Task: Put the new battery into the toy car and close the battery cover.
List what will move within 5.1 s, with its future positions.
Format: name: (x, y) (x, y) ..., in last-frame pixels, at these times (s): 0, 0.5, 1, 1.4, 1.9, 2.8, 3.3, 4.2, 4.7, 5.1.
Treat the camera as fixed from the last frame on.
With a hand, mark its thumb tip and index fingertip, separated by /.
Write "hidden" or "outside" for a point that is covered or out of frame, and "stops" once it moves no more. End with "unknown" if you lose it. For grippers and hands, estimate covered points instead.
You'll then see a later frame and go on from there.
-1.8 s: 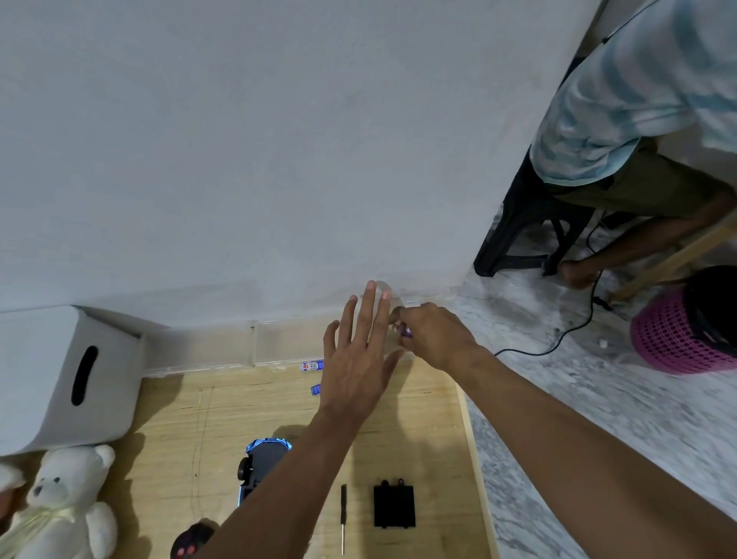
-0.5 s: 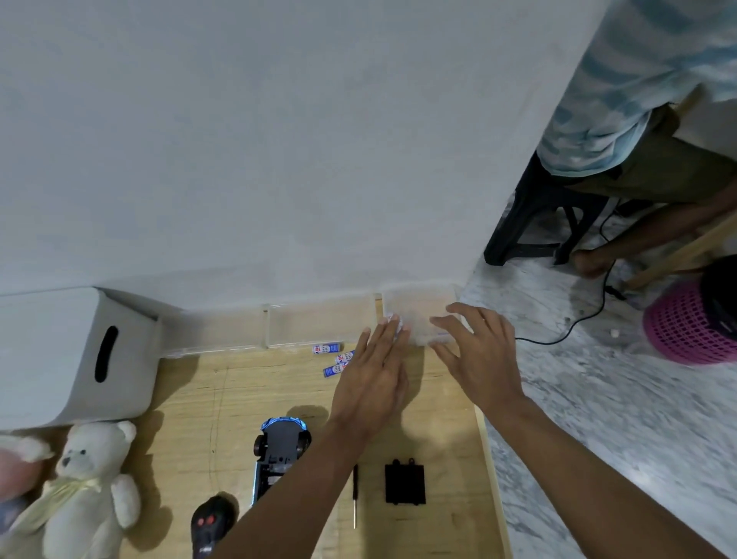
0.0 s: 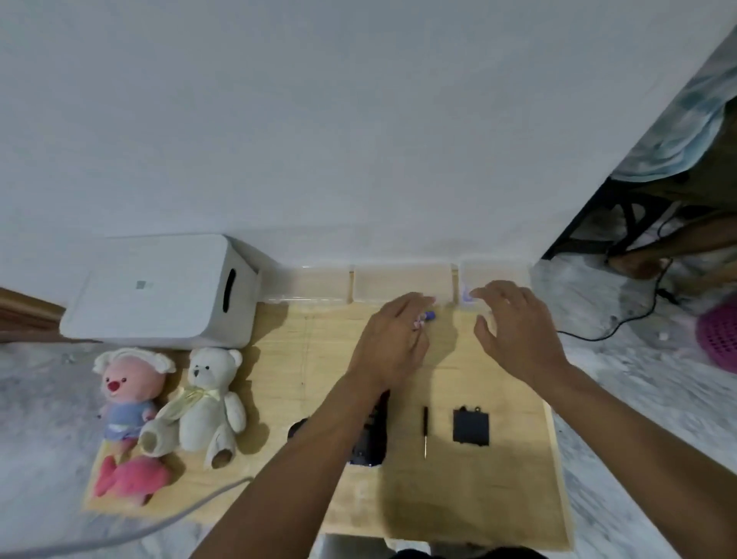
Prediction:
blue toy car: (371, 436) (355, 414) (352, 391) (345, 354) (343, 354) (329, 356) (323, 352) (279, 362) (289, 372) (286, 382)
blue AA battery: (401, 308) (401, 308) (401, 308) (401, 308) (401, 308) (397, 327) (342, 336) (300, 342) (308, 351) (299, 357)
blue AA battery: hidden hidden hidden (415, 323) (422, 337) (393, 343) (372, 347) (344, 359) (332, 346) (295, 364)
blue AA battery: (414, 326) (411, 331) (408, 334) hidden hidden hidden hidden hidden (346, 358) (323, 366)
left hand: (418, 331)/(429, 298) (362, 454)/(361, 364) (354, 425)/(360, 342) (347, 383)/(342, 313) (346, 382)/(342, 312) (332, 389)/(330, 319) (329, 383)/(327, 310) (292, 395)/(289, 311) (298, 400)/(296, 317) (297, 407)/(294, 324)
right hand: (485, 320)/(479, 297) (420, 347)/(401, 326) (412, 344)/(412, 335) (439, 342)/(430, 326) (419, 342)/(423, 346) (400, 333)/(399, 321) (337, 337)/(346, 337) (325, 348)/(325, 349) (331, 346)/(320, 344) (293, 366)/(288, 358)

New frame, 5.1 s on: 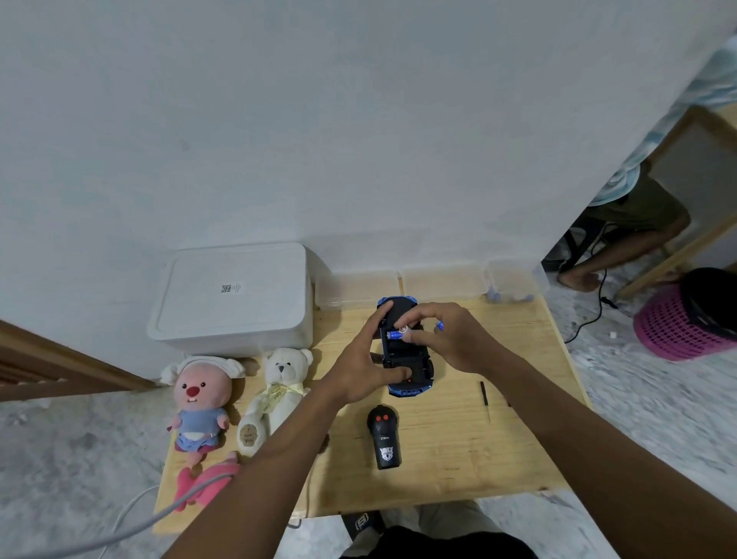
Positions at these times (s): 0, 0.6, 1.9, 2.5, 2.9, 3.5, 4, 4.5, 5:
blue toy car: (404, 347) (404, 348) (411, 360) (447, 362) (487, 370) (496, 389) (487, 389) (482, 389) (495, 379)
black battery cover: (521, 392) (521, 392) (521, 392) (521, 392) (524, 393) (520, 393) (512, 397) (517, 367) (495, 375)
blue AA battery: (396, 334) (396, 335) (411, 350) (449, 352) (487, 359) (495, 379) (487, 379) (483, 380) hidden
blue AA battery: (407, 333) (397, 345) (412, 359) (447, 361) (486, 368) (494, 388) (487, 388) (482, 389) hidden
blue AA battery: (439, 327) hidden (424, 366) (445, 370) (488, 378) (497, 397) (490, 397) (485, 397) hidden
left hand: (406, 373)/(393, 305) (406, 375)/(395, 307) (416, 395)/(403, 319) (449, 396)/(442, 322) (490, 402)/(475, 331) (502, 421)/(479, 356) (496, 418)/(471, 355) (491, 419)/(467, 354) (501, 409)/(479, 343)
right hand: (407, 334)/(401, 328) (402, 344)/(397, 341) (411, 368)/(430, 354) (457, 366)/(465, 366) (540, 415)/(529, 381) (527, 409)/(519, 381) (520, 412)/(511, 389) (517, 385)/(517, 355) (501, 391)/(491, 357)

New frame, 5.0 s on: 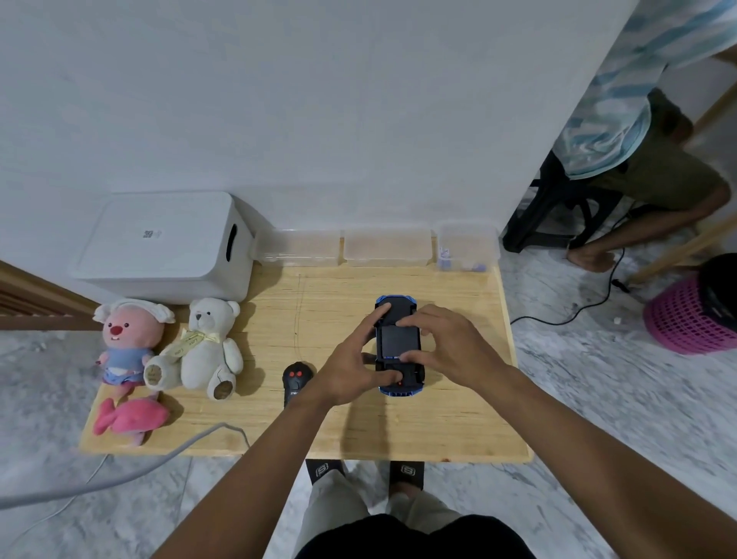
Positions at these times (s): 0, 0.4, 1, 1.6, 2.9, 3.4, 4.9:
blue toy car: (398, 346) (396, 341) (394, 351) (392, 346) (392, 348) (362, 339) (392, 319)
black battery cover: (400, 341) (397, 336) (392, 349) (390, 342) (391, 346) (362, 338) (392, 315)
small black-handled screwdriver: hidden hidden hidden hidden hidden (409, 366) (404, 273)
left hand: (398, 376)/(390, 307) (397, 370)/(387, 303) (393, 381)/(386, 312) (391, 375)/(382, 307) (392, 379)/(380, 309) (363, 369)/(350, 303) (391, 348)/(378, 278)
right hand: (400, 359)/(399, 323) (398, 346)/(395, 318) (409, 338)/(395, 334) (406, 330)/(392, 326) (394, 339)/(408, 328) (402, 358)/(421, 356) (404, 276)/(404, 270)

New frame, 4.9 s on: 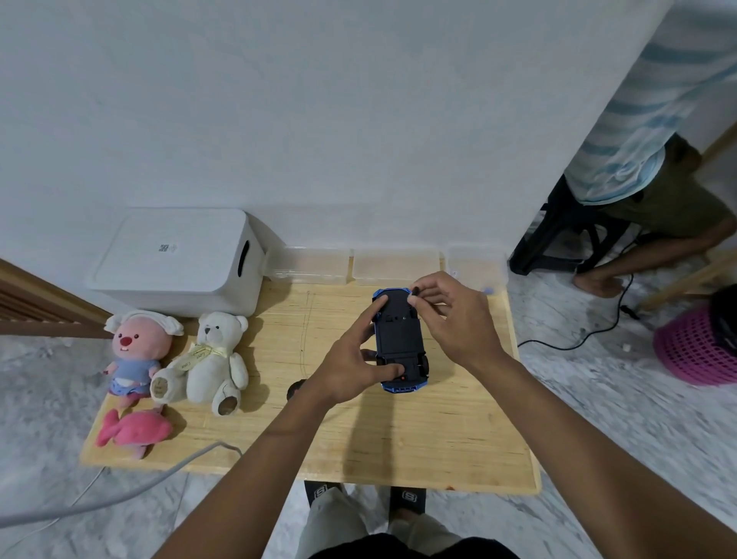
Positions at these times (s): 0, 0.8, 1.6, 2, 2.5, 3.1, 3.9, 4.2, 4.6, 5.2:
blue toy car: (400, 340) (371, 339) (305, 341) (297, 346) (300, 346) (298, 347) (299, 355) (298, 355) (297, 352) (300, 344)
black battery cover: (400, 337) (371, 336) (304, 337) (298, 342) (301, 341) (299, 343) (300, 351) (299, 351) (298, 349) (301, 339)
small black-handled screwdriver: (413, 295) (371, 285) hidden hidden hidden hidden hidden hidden hidden hidden
left hand: (398, 370)/(387, 299) (368, 368)/(365, 288) (297, 371)/(302, 287) (290, 377)/(297, 292) (294, 377)/(299, 290) (292, 378)/(296, 293) (294, 387)/(297, 299) (294, 388)/(296, 300) (292, 384)/(296, 297) (294, 374)/(297, 289)
right hand: (413, 298)/(413, 292) (375, 281)/(372, 274) (312, 276)/(306, 267) (308, 282)/(302, 276) (312, 283)/(306, 275) (308, 286)/(300, 271) (305, 292)/(298, 280) (304, 295)/(299, 284) (310, 293)/(299, 281) (307, 283)/(298, 272)

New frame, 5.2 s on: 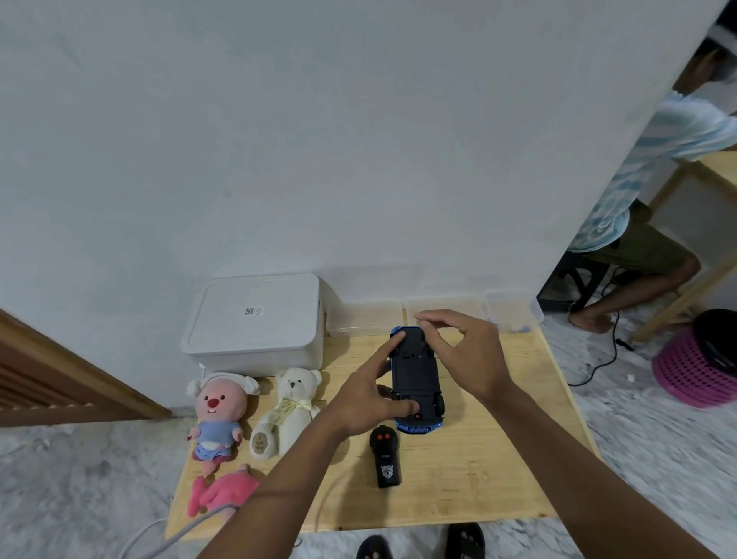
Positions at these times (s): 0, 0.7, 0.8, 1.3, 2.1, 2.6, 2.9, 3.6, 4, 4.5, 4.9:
blue toy car: (416, 379) (415, 374) (416, 373) (416, 372) (417, 372) (419, 374) (419, 374) (426, 374) (429, 390) (462, 402) (459, 404)
left hand: (414, 406)/(405, 333) (414, 399)/(404, 328) (414, 398)/(404, 328) (416, 397)/(406, 327) (415, 397)/(406, 327) (419, 398)/(408, 327) (419, 401)/(407, 331) (411, 363)/(397, 324) (411, 365)/(420, 347) (456, 382)/(442, 360) (456, 389)/(439, 368)
right hand: (424, 324)/(416, 316) (418, 321)/(413, 312) (420, 321)/(412, 312) (420, 319)/(415, 311) (420, 319)/(415, 310) (417, 321)/(427, 320) (449, 305)/(455, 309) (436, 373)/(429, 344) (432, 397)/(438, 360) (468, 404)/(471, 370) (470, 405)/(468, 377)

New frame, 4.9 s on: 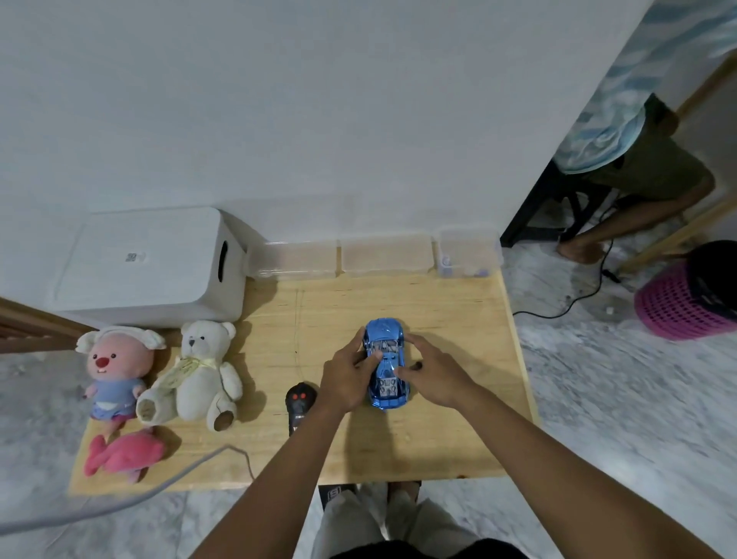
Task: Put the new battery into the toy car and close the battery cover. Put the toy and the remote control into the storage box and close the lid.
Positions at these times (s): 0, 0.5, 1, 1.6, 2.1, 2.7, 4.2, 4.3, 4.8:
small black-handled screwdriver: hidden hidden (390, 286) hidden hidden (330, 214) (289, 266) (289, 266) hidden
left hand: (381, 350)/(368, 323) (381, 349)/(373, 325) (299, 293)/(279, 270) (285, 273)/(271, 244) (290, 269)/(278, 243) (291, 256)/(267, 224) (283, 279)/(268, 240) (284, 289)/(270, 254) (281, 308)/(276, 273)
right hand: (395, 367)/(402, 332) (395, 364)/(407, 338) (368, 297)/(374, 294) (309, 270)/(321, 242) (305, 263)/(319, 245) (299, 219)/(329, 220) (318, 252)/(314, 238) (318, 263)/(315, 248) (327, 278)/(317, 264)

